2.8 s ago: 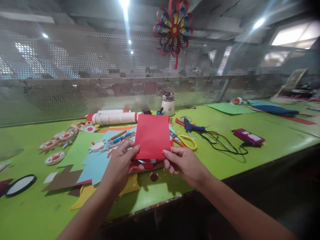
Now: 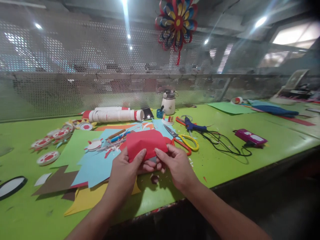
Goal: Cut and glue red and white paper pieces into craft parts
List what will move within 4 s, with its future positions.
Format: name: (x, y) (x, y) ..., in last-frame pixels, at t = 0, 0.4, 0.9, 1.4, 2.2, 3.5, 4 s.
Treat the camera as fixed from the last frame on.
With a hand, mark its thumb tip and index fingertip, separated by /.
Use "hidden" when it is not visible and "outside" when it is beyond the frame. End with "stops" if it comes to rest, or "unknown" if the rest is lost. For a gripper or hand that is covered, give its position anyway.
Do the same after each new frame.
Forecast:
red paper sheet: (147, 144) (150, 142) (146, 139) (142, 135) (143, 137) (150, 142) (151, 142)
left hand: (151, 151)/(145, 148) (152, 150)/(155, 156) (157, 158)/(156, 169) (157, 157)/(157, 165) (156, 157)/(154, 167) (160, 160)/(162, 163) (159, 157)/(162, 161)
right hand: (154, 149)/(159, 157) (157, 150)/(160, 157) (160, 151)/(162, 157) (153, 152)/(159, 162) (175, 145)/(166, 153) (164, 154)/(166, 162) (165, 153)/(168, 162)

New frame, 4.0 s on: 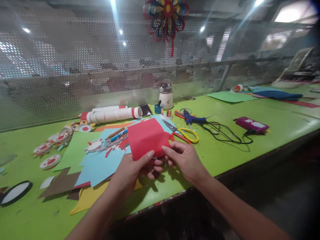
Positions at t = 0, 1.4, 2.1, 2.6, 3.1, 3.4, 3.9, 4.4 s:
red paper sheet: (149, 138) (152, 141) (153, 141) (156, 147) (154, 149) (159, 154) (165, 181) (175, 198)
left hand: (157, 152)/(161, 155) (159, 156)/(162, 166) (158, 156)/(161, 164) (150, 155)/(164, 162) (161, 161)/(162, 163) (168, 172)/(164, 173) (158, 202)/(155, 205) (175, 220)/(174, 226)
right hand: (162, 147)/(167, 157) (157, 151)/(162, 162) (169, 143)/(170, 152) (173, 143)/(174, 153) (164, 155)/(167, 162) (170, 165)/(174, 171) (179, 194)/(182, 197) (179, 212)/(179, 213)

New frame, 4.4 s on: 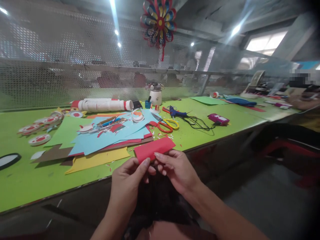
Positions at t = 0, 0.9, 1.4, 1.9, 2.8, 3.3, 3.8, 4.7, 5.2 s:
red paper sheet: (154, 149) (135, 157) (136, 159) (81, 121) (120, 142) (108, 111) (105, 107) (111, 105) (111, 104)
scissors with red and yellow handles: (162, 123) (162, 123) (162, 123) (162, 123) (167, 119) (169, 121) (150, 136) (146, 129) (146, 129)
left hand: (153, 160)/(152, 166) (144, 176)/(141, 176) unknown
right hand: (156, 154)/(156, 158) (150, 166)/(152, 173) (151, 170)/(152, 179) (165, 123)/(167, 125) (166, 122)/(166, 120) (170, 131)/(166, 124) (155, 148)/(147, 136) (147, 134)/(141, 138) (146, 133)/(142, 137)

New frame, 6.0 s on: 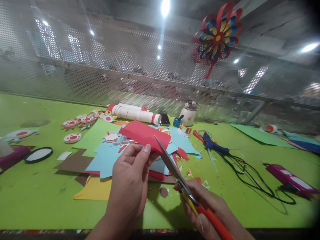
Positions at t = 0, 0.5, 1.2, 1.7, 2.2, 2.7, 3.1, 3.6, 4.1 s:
red paper sheet: (146, 135) (148, 134) (148, 135) (150, 133) (150, 137) (152, 139) stops
scissors with red and yellow handles: (186, 189) (185, 190) (186, 191) (187, 194) (189, 197) (189, 197) (191, 198) (193, 203) (195, 207)
left hand: (152, 144)/(149, 150) (152, 145)/(149, 151) (154, 146)/(150, 152) (155, 147)/(150, 152) (157, 149)/(153, 153) (153, 146)/(152, 146) (153, 146)/(154, 145) (156, 150)/(155, 148) (156, 153)/(154, 149)
right hand: (195, 217)/(175, 197) (193, 217)/(175, 198) (194, 219)/(177, 201) (195, 217)/(176, 204) (197, 217)/(176, 204) (198, 219)/(175, 204) (202, 220)/(179, 208) (212, 210)/(178, 214) (215, 222)/(178, 215)

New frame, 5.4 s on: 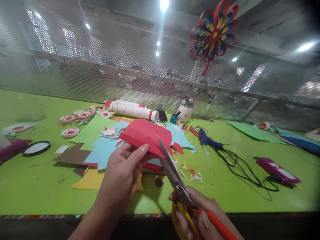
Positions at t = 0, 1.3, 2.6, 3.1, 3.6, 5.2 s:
red paper sheet: (147, 136) (154, 139) (156, 139) (159, 140) (162, 140) (166, 151)
scissors with red and yellow handles: (183, 193) (183, 197) (181, 200) (181, 201) (180, 200) (183, 205)
left hand: (153, 143)/(152, 141) (154, 143)/(155, 143) (154, 147)/(157, 140) (154, 149)/(158, 143) (150, 143)/(149, 144) (154, 148)/(147, 153)
right hand: (199, 211)/(169, 203) (199, 212)/(171, 208) (198, 220)/(170, 213) (196, 217)/(171, 214) (192, 215)/(171, 213) (190, 224)/(174, 220)

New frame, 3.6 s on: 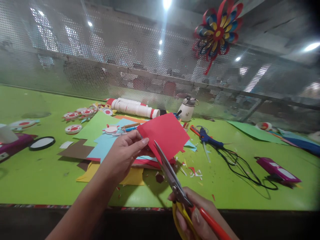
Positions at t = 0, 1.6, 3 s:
red paper sheet: (163, 136) (167, 147) (166, 152)
scissors with red and yellow handles: (181, 194) (183, 199) (182, 205)
left hand: (152, 139)/(151, 140) (156, 144)/(149, 149) (155, 148)/(147, 150)
right hand: (192, 206)/(171, 206) (190, 216)/(174, 213) (189, 224)/(171, 211)

